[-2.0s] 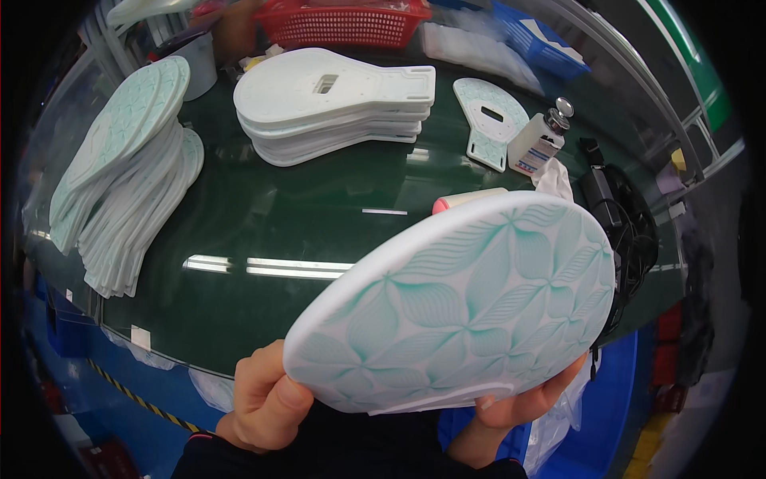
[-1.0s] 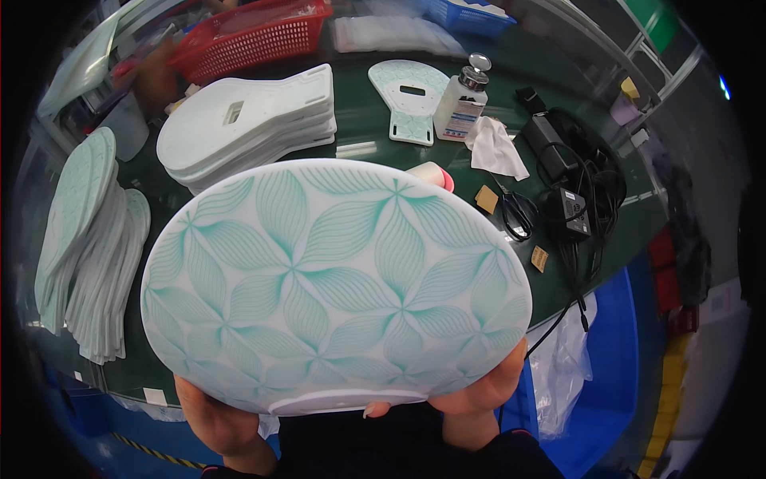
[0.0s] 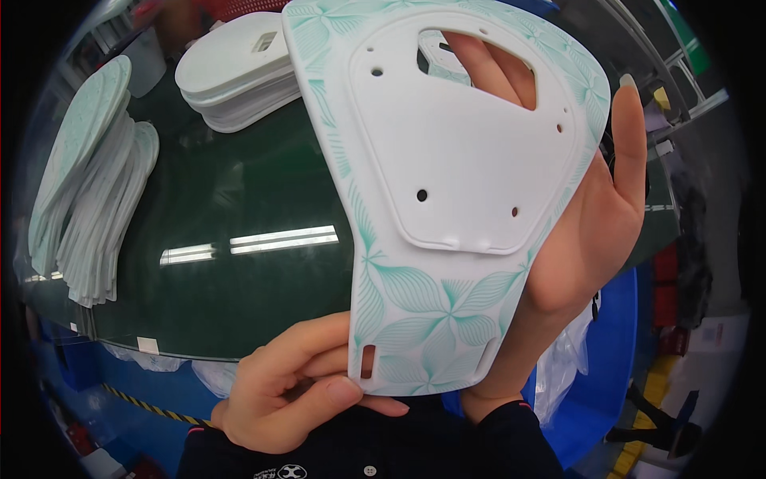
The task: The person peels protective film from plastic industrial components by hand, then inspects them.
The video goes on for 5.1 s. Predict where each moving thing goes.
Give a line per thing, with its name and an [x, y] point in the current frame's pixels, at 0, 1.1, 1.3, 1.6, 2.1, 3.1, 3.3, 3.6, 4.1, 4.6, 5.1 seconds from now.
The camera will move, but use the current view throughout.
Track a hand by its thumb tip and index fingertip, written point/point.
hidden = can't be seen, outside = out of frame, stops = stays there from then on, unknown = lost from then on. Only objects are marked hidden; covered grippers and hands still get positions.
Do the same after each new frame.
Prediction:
white flexible panel with teal leaf pattern: [455, 168] [339, 214] [352, 242] [396, 222] [450, 179] [384, 268] [389, 300] [383, 328] [391, 263] [442, 328] [402, 284]
left hand: [348, 390]/[372, 311] [140, 261]/[260, 177] [141, 305]/[277, 202] [219, 286]/[226, 178] [396, 432]/[414, 330] [305, 323]/[281, 277] [319, 347]/[304, 329] [331, 372]/[317, 365] [352, 388]/[270, 243] [375, 408]/[347, 371] [365, 324]/[369, 254]
right hand: [634, 95]/[511, 49] [511, 305]/[477, 217] [492, 324]/[444, 251] [543, 257]/[461, 205] [637, 116]/[518, 29] [474, 271]/[435, 222] [474, 265]/[453, 204] [465, 344]/[484, 233] [511, 292]/[523, 269] [470, 284]/[455, 262] [435, 327]/[463, 293]

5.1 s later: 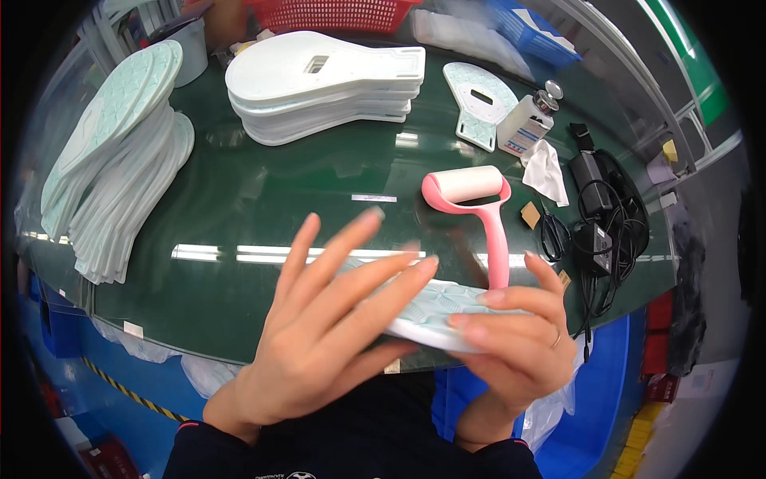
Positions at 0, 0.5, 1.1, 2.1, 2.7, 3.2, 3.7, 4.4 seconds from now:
white flexible panel with teal leaf pattern: [433, 311] [433, 273] [437, 304] [444, 322] [432, 266] [417, 282] [476, 317] [463, 310]
left hand: [391, 344]/[413, 283] [330, 336]/[286, 302] [356, 346]/[344, 313] [383, 385]/[383, 340] [332, 320]/[299, 214] [324, 266]/[360, 233] [278, 320]/[351, 280] [239, 310]/[332, 271]
right hand: [454, 350]/[484, 323] [455, 359]/[486, 283] [469, 372]/[518, 296] [492, 330]/[510, 246] [481, 331]/[507, 314] [513, 361]/[500, 312] [600, 245]/[570, 211] [593, 251]/[565, 225]

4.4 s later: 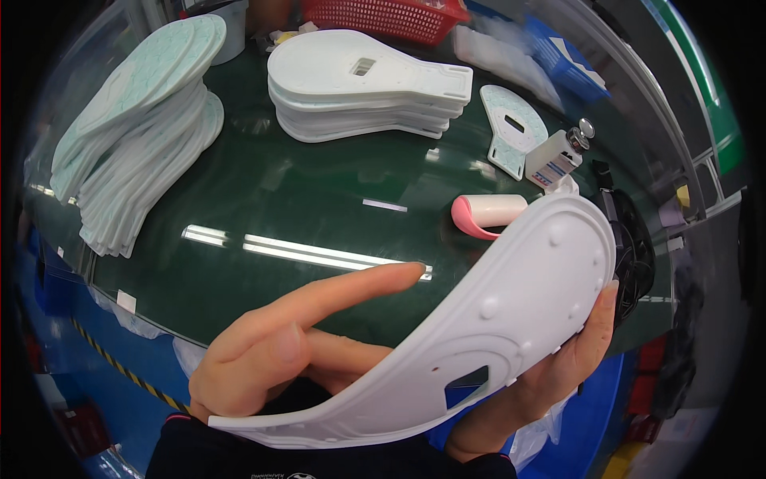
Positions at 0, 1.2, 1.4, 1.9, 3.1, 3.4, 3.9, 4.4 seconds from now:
white flexible panel with teal leaf pattern: [491, 335] [390, 309] [440, 292] [419, 277] [429, 307] [426, 303] [423, 297] [416, 258]
small tan printed eraser piece: [570, 315] [570, 315] [570, 315] [569, 317] [446, 378] [453, 364] [454, 344] [452, 296]
left hand: [298, 325]/[367, 284] [366, 324]/[387, 262] [401, 293]/[419, 245] [386, 274]/[399, 232] [363, 352]/[430, 292] unknown
right hand: [606, 290]/[584, 263] [551, 279]/[566, 257] [570, 305]/[585, 293] [563, 320]/[577, 321] [388, 353]/[434, 323] [385, 349]/[422, 310] [403, 327]/[442, 303] [410, 287]/[455, 259]

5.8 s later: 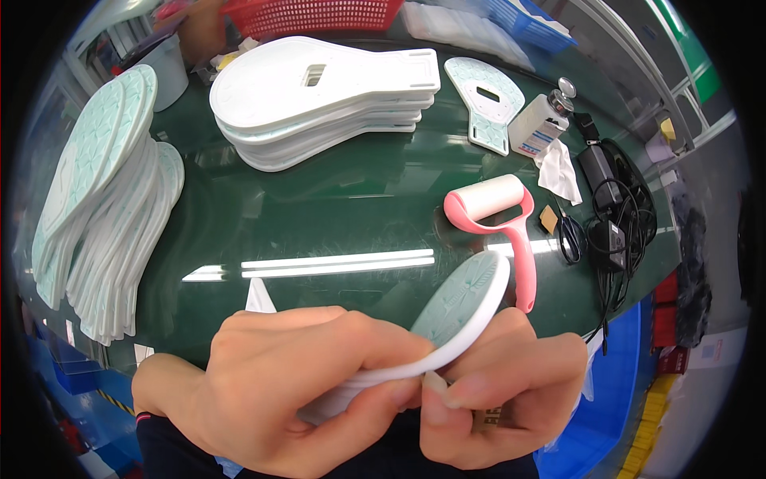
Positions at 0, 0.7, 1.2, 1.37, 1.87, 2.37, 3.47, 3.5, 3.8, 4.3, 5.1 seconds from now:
white flexible panel with teal leaf pattern: [437, 341] [440, 355] [447, 362] [434, 353] [443, 363] [434, 356] [434, 359] [433, 362] [463, 377] [447, 306] [548, 305]
small tan printed eraser piece: [485, 417] [496, 413] [499, 427] [490, 412] [490, 420] hidden [560, 335] [575, 318] [551, 240] stops
left hand: [390, 386]/[404, 348] [407, 394]/[418, 359] [412, 393]/[414, 363] [416, 396]/[408, 365] [423, 389]/[408, 358] [415, 384]/[406, 359] [417, 386]/[407, 357] [415, 386]/[404, 356] [431, 374]/[430, 326] [440, 392]/[416, 305] [394, 368]/[409, 387]
right hand: [418, 393]/[471, 380] [421, 408]/[455, 389] [424, 402]/[469, 383] [421, 402]/[456, 390] [433, 386]/[477, 388] [451, 377]/[506, 371] [513, 323]/[540, 320] [540, 300]/[560, 294] [570, 240]/[573, 225] [529, 359]/[506, 303] [560, 380]/[558, 324]

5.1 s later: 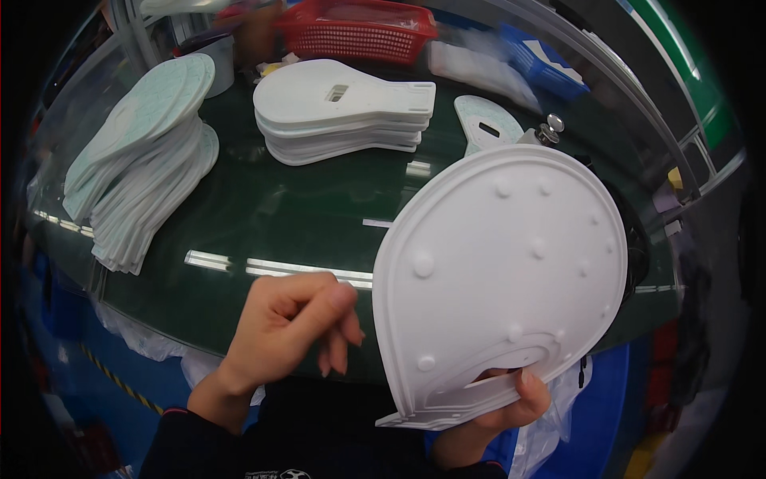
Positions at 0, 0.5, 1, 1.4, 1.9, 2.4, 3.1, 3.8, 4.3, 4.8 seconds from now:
white flexible panel with teal leaf pattern: [493, 293] [463, 285] [417, 297] [403, 322] [348, 284] [396, 291] [395, 297] [384, 329] [421, 353] [426, 302]
left hand: [329, 304]/[344, 333] [378, 439]/[387, 308] [283, 305]/[333, 273] [268, 339]/[305, 265] [245, 286]/[221, 188] [366, 377]/[401, 335] [380, 361]/[406, 337] [356, 366]/[330, 271] [377, 400]/[371, 321] [379, 364]/[366, 278]
right hand: [504, 372]/[505, 315] [488, 388]/[491, 317] [442, 380]/[442, 320] [434, 392]/[447, 313] [388, 365]/[369, 325] [474, 298]/[409, 278] [462, 303]/[414, 275] [424, 358]/[459, 307] [484, 351]/[520, 294] [460, 345]/[505, 289]

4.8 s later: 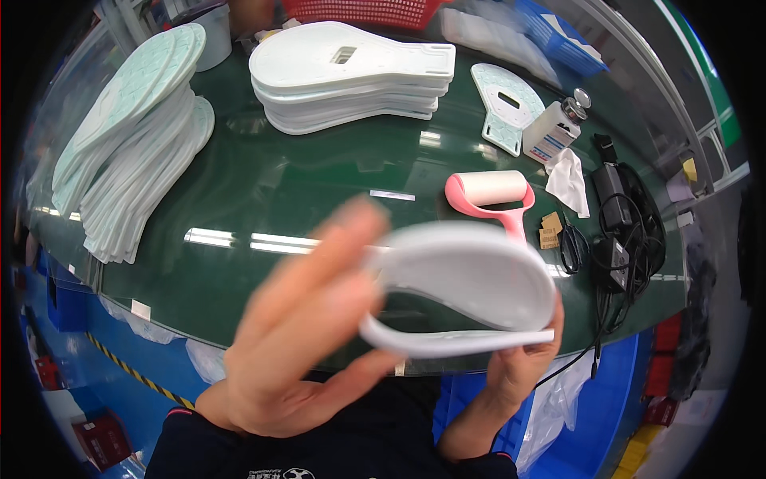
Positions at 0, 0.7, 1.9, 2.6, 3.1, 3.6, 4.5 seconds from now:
white flexible panel with teal leaf pattern: [461, 293] [464, 286] [424, 342] [452, 352] [464, 350] [347, 243] [339, 48]
left hand: [407, 366]/[406, 274] [372, 343]/[343, 307] [370, 327]/[380, 307] [430, 361]/[423, 356] [433, 379]/[423, 345] [260, 132]/[282, 118] [260, 44]/[259, 31]
right hand: [489, 339]/[538, 279] [496, 361]/[531, 290] [455, 372]/[533, 296] [446, 358]/[488, 257] [497, 377]/[494, 261] [365, 375]/[331, 335] [426, 64]/[421, 34]

